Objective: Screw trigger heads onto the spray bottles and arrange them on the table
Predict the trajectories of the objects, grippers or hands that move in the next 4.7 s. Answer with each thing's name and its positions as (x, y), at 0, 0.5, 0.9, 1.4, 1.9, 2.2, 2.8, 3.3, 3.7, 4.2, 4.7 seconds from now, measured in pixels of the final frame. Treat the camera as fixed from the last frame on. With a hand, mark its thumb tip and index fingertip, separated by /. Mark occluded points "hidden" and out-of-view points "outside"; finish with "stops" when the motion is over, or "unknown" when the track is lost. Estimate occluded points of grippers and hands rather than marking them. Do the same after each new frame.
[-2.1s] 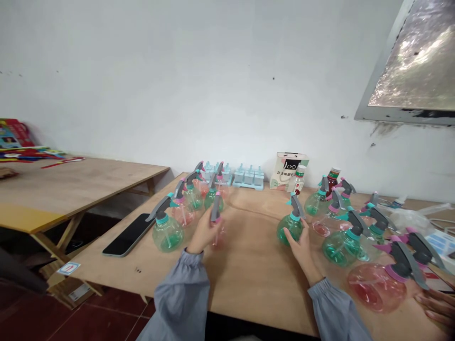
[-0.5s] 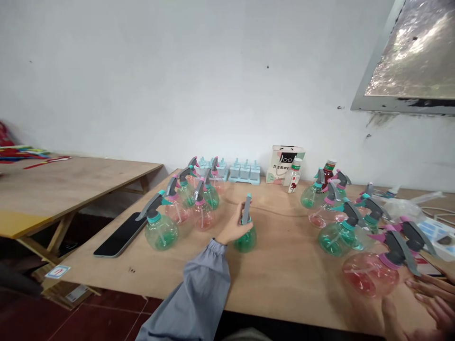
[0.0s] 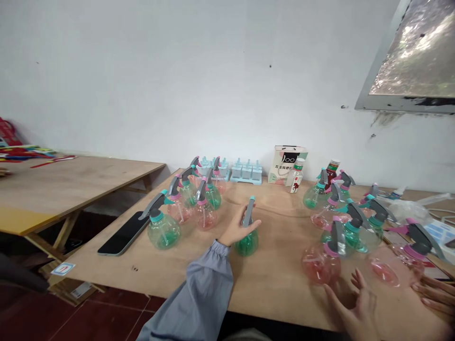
green spray bottle: (247, 238) (246, 237) (246, 241) (248, 237) (244, 244) (218, 247) (191, 240) stops
pink spray bottle: (327, 253) (292, 238) (291, 235) (291, 235) (290, 234) (291, 235) (289, 237) (278, 247) (252, 235) (251, 239) (248, 243)
left hand: (260, 222)/(255, 205) (254, 221)/(252, 214) (255, 223)/(256, 214) (254, 222)/(254, 214) (254, 225)/(256, 216) (225, 229)/(226, 220) unknown

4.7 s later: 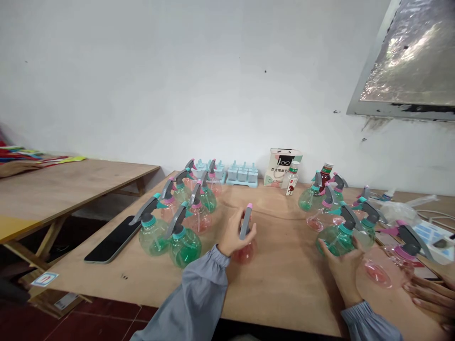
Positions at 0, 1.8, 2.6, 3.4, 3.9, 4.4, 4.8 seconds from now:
pink spray bottle: (244, 246) (230, 185) stops
green spray bottle: (336, 240) (292, 241) (258, 239) (254, 244) (253, 246) (253, 249) (250, 243)
left hand: (255, 224)/(251, 218) (238, 182)/(226, 178) (261, 221)/(252, 204) (260, 221)/(254, 204) unknown
right hand: (321, 239)/(352, 231) (289, 249)/(299, 229) (303, 224)/(318, 216) (320, 221)/(331, 217) (318, 222)/(328, 216) (316, 221)/(329, 216) (312, 220)/(331, 215)

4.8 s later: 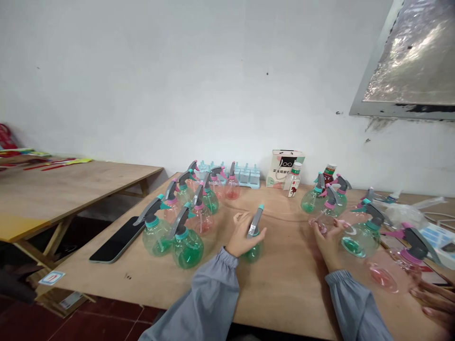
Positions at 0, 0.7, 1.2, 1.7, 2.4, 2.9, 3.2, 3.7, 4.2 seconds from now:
green spray bottle: (252, 244) (236, 202) (233, 197) stops
pink spray bottle: (323, 221) (299, 225) (281, 233) (254, 240) (254, 238) (249, 241) (250, 234) (251, 234) (245, 234)
green spray bottle: (312, 199) (312, 199) (312, 199) (312, 199) (295, 221) (289, 228) (289, 229) (289, 228) hidden
left hand: (264, 229)/(263, 215) (239, 196)/(233, 188) (262, 212)/(253, 196) (264, 220)/(259, 209) (261, 223)/(256, 208) (257, 222)/(254, 215) (257, 225)/(254, 218) (253, 222)/(252, 219) (250, 219)/(249, 209)
right hand: (315, 222)/(334, 217) (290, 230)/(307, 221) (268, 243)/(285, 225) (299, 208)/(312, 203) (290, 224)/(306, 212) (284, 233)/(299, 219) stops

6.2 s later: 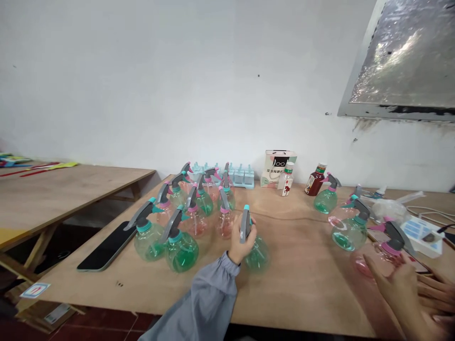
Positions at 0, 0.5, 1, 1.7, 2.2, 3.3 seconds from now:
green spray bottle: (255, 251) (255, 250) (243, 256) (224, 264) (224, 250) (224, 250)
pale pink spray bottle: hidden hidden (293, 238) (298, 241) (293, 242) (273, 252)

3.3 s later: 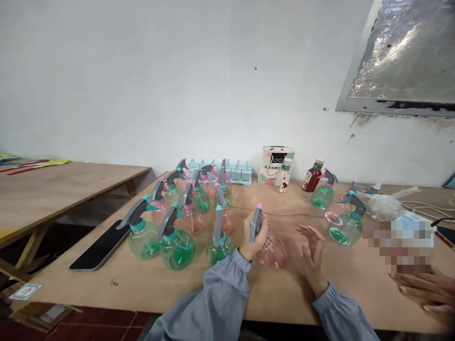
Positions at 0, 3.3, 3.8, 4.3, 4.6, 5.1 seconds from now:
pale pink spray bottle: (270, 248) (247, 186) stops
green spray bottle: (346, 227) (309, 234) (263, 254) (261, 256) (260, 258) (262, 254)
pale pink spray bottle: (336, 212) (336, 212) (336, 212) (314, 225) (303, 232) (300, 233)
left hand: (270, 219)/(267, 223) (277, 240)/(273, 220) (269, 235)/(267, 212) (270, 230)/(271, 222) (275, 233)/(271, 223) (273, 230)/(270, 234)
right hand: (302, 243)/(306, 229) (306, 231)/(317, 222) (309, 226)/(326, 213) unknown

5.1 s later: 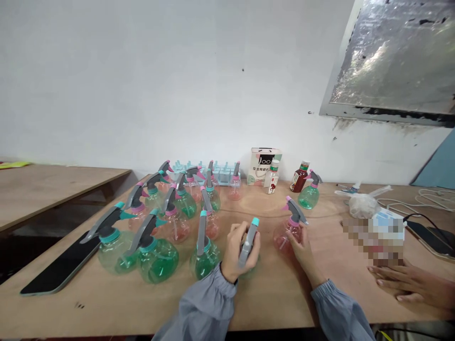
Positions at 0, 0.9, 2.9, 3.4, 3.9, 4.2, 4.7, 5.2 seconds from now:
green spray bottle: (247, 260) (251, 263) (240, 205) stops
pale pink spray bottle: (287, 235) (288, 235) (276, 236) (260, 239) (256, 243) (250, 245) (244, 262) (252, 258)
green spray bottle with pink collar: (309, 195) (309, 195) (309, 195) (309, 195) (307, 197) (286, 225) (279, 236) (279, 236)
left hand: (259, 234)/(257, 238) (258, 235)/(258, 238) (289, 243)/(269, 210) (264, 231)/(254, 210) (261, 236)/(256, 213) (255, 229)/(252, 213) (265, 241)/(254, 240) (259, 236)/(258, 238)

